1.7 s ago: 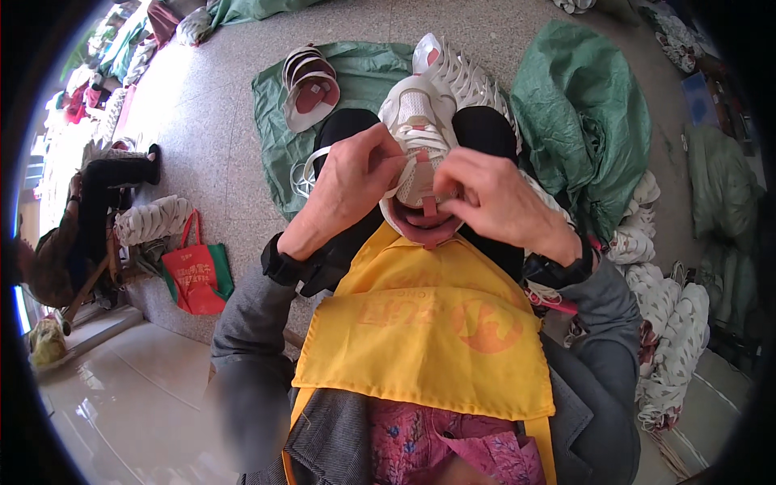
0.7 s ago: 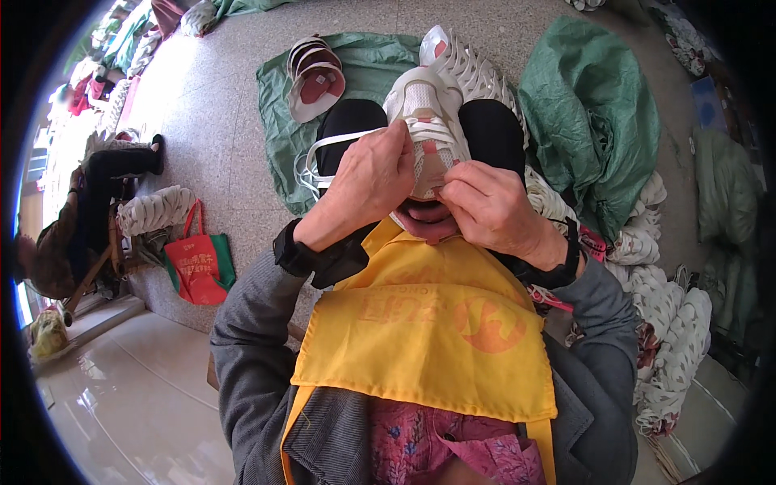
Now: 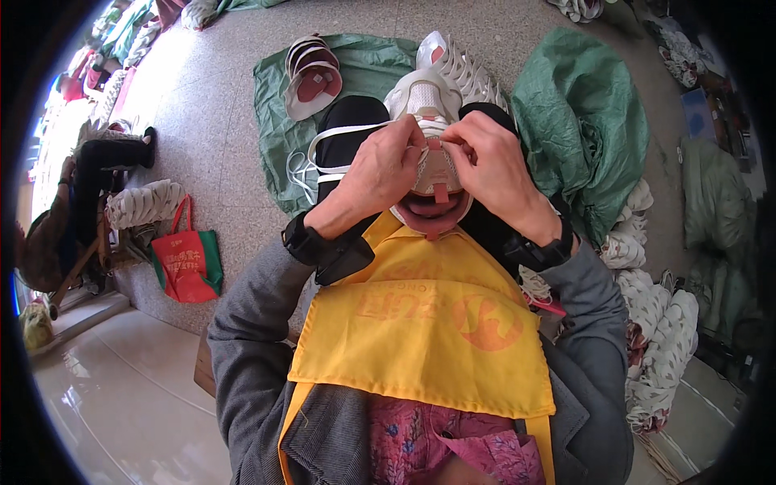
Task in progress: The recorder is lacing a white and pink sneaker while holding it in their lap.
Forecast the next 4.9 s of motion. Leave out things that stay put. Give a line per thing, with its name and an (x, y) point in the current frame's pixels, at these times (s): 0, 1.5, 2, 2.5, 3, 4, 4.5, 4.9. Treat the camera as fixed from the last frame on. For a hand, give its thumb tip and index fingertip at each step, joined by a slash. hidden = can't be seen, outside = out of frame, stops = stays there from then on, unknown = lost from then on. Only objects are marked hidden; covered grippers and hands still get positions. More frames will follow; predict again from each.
white shoelace: (422, 129) (429, 139) stops
left hand: (417, 147)/(412, 142) (399, 135)/(394, 129) (409, 111)/(401, 112) (391, 165)/(384, 156) (378, 136)/(372, 134) (224, 173)/(219, 175) (177, 178)/(170, 183) (183, 148)/(180, 147)
right hand: (451, 141)/(450, 134) (509, 117)/(504, 121) (634, 133)/(626, 124) (627, 147)/(625, 139) (475, 156)/(469, 143) (606, 184)/(604, 177) (615, 182)/(612, 178) (574, 171)/(575, 176)

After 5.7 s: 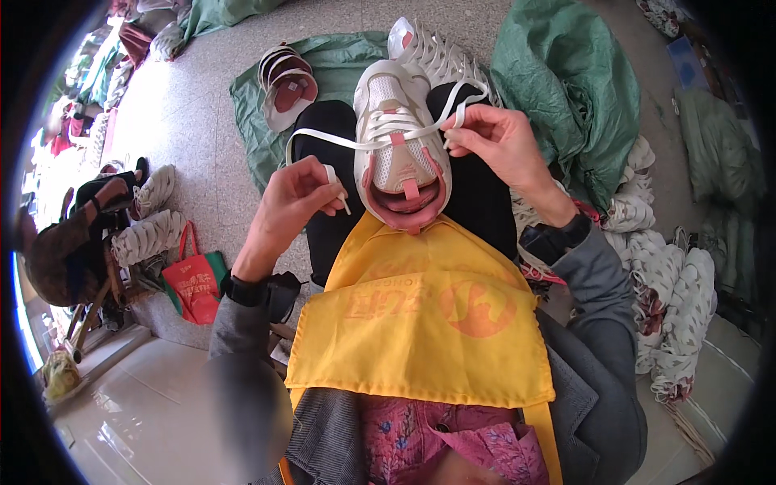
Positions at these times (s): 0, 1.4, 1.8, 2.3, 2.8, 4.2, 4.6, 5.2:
white shoelace: (398, 135) (398, 135) (398, 135) (398, 134) (396, 133) (389, 119) (389, 114) (391, 135)
left hand: (340, 185)/(331, 190) (352, 143)/(335, 144) (360, 149)/(343, 145) (365, 147)/(345, 144) (375, 159)/(344, 150) (368, 157)/(360, 152) (364, 156)/(359, 144) (367, 163)/(356, 152)
right hand: (450, 132)/(444, 127) (437, 139)/(442, 135) (436, 138)/(441, 135) (447, 143)/(462, 131) (440, 150)/(439, 136) (381, 155)/(387, 149) (377, 150)/(384, 143) (413, 125)/(421, 124)

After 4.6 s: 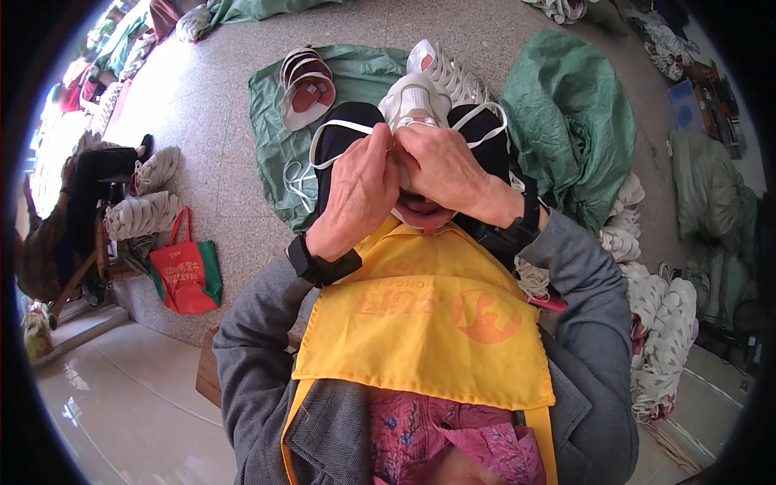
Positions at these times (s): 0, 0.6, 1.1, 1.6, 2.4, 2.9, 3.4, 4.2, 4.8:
white shoelace: (417, 122) (417, 141) (418, 139) (426, 134) (429, 124) (423, 145) stops
left hand: (389, 157)/(388, 145) (389, 165)/(381, 153) (398, 157)/(389, 145) (399, 162)/(392, 148) (427, 176)/(436, 156) (239, 206)/(233, 213) (381, 155)/(376, 144) (393, 144)/(388, 143) (397, 129)/(385, 124)
right hand: (401, 154)/(407, 148) (440, 135)/(447, 135) (430, 154)/(437, 151) (472, 112)/(465, 114) (464, 92)/(456, 103) (605, 149)/(604, 155) (497, 146)/(495, 138) (463, 133)/(465, 145) (447, 162)/(453, 142)

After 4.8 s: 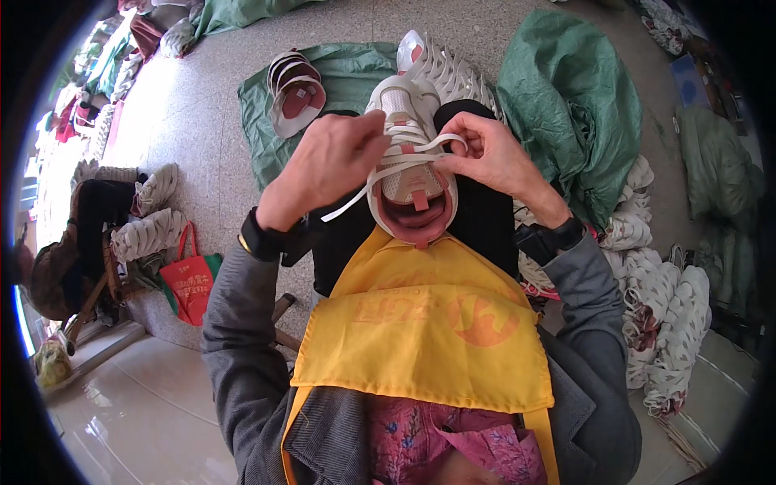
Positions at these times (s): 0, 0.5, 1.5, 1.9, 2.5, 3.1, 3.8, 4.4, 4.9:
left hand: (380, 139)/(367, 134) (370, 157)/(358, 159) (363, 134)/(344, 132) (343, 159)/(328, 149) (340, 183)/(325, 189) (333, 187)/(321, 192) (300, 199)/(292, 199) (249, 217)/(243, 219) (266, 171)/(259, 179)
right hand: (438, 166)/(443, 144) (447, 153)/(448, 142) (467, 163)/(476, 155) (457, 158)/(463, 144) (461, 154)/(460, 147) (470, 163)/(467, 146) (533, 173)/(531, 166) (560, 180)/(555, 178) (533, 136)/(521, 145)

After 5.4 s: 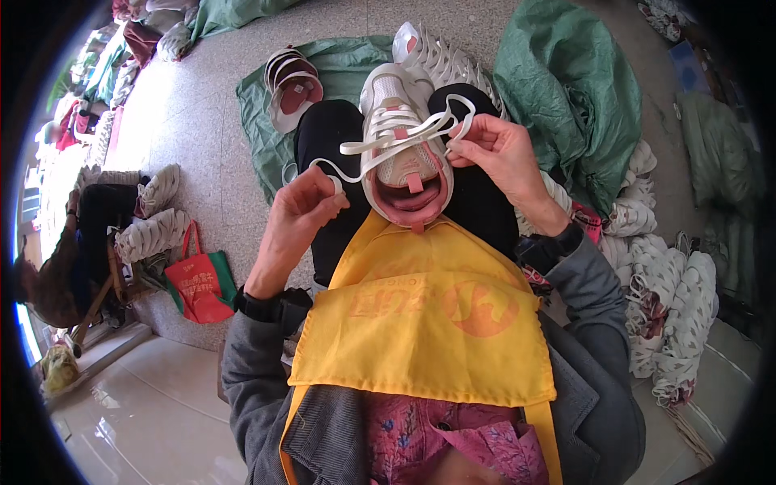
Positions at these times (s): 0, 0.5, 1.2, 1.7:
left hand: (342, 201)/(332, 204) (346, 176)/(341, 182) (350, 162)/(347, 165) (363, 152)/(356, 158)
right hand: (455, 140)/(451, 132) (450, 138)/(449, 134) (442, 150)/(444, 143) (449, 145)/(454, 144)

